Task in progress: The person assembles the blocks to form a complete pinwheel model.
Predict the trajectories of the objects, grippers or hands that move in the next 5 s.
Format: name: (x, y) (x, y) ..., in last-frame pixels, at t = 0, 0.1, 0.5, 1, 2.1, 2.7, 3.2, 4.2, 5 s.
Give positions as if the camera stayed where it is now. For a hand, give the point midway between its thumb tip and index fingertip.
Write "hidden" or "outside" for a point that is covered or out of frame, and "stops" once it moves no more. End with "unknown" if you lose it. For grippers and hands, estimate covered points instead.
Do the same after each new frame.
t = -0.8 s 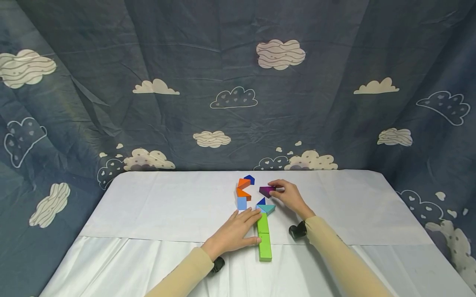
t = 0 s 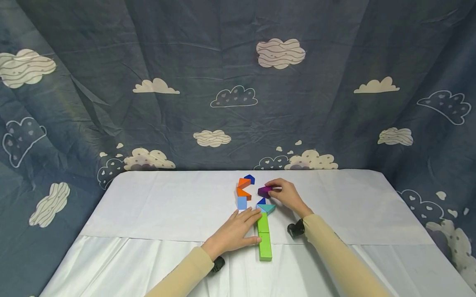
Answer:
right hand: (274, 188) (273, 189) (271, 189) (272, 187) (265, 193) (264, 193) (264, 192) (271, 198) (267, 209)

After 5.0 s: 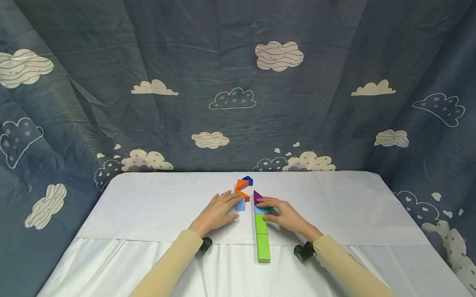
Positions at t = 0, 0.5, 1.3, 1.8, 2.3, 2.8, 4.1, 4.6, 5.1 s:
light blue triangular block: (240, 205) (240, 205) (241, 205) (240, 205) (240, 207) (243, 204) (245, 207) (247, 205) (251, 204)

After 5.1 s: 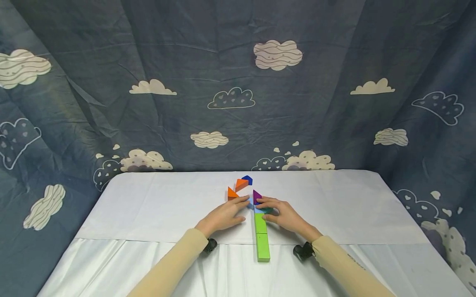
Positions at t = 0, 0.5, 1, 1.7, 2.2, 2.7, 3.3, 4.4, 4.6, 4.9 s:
orange triangular block: (232, 194) (232, 194) (232, 194) (232, 194) (232, 194) (233, 196) (233, 197) (233, 205) stops

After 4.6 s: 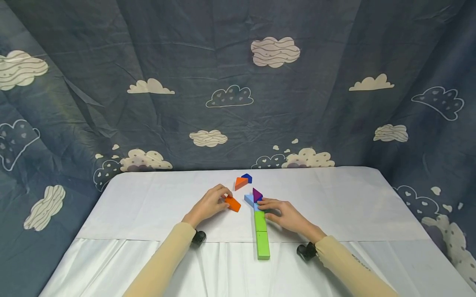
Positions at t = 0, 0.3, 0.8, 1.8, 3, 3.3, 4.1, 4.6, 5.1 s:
orange triangular block: (233, 204) (233, 204) (232, 203) (241, 203) stops
left hand: (238, 200) (239, 199) (236, 201) (247, 200) (252, 198) (252, 198) (250, 189) (247, 181) (251, 178)

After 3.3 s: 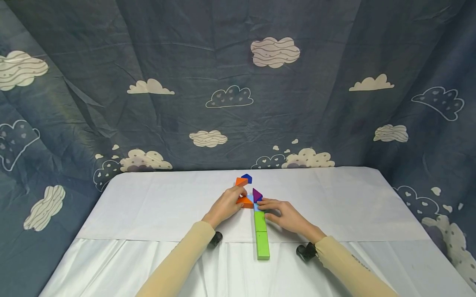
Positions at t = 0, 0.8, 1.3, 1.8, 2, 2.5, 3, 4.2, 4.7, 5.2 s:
orange triangular block: (241, 181) (241, 181) (241, 182) (242, 181) (242, 181) (234, 182) (230, 183) hidden hidden hidden
left hand: (252, 198) (250, 190) (247, 181) (251, 178) (251, 178) (246, 181) (242, 181) (255, 181) (254, 179) (253, 177)

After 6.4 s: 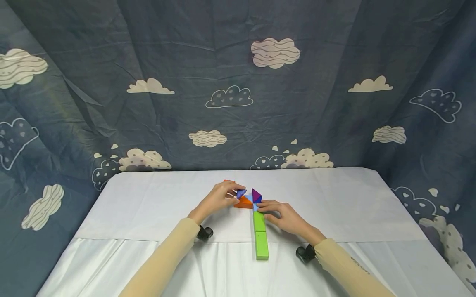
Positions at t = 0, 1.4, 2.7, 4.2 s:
dark blue triangular block: (241, 193) (245, 213) (248, 207) (247, 209)
left hand: (249, 194) (254, 215) (253, 216) (233, 185)

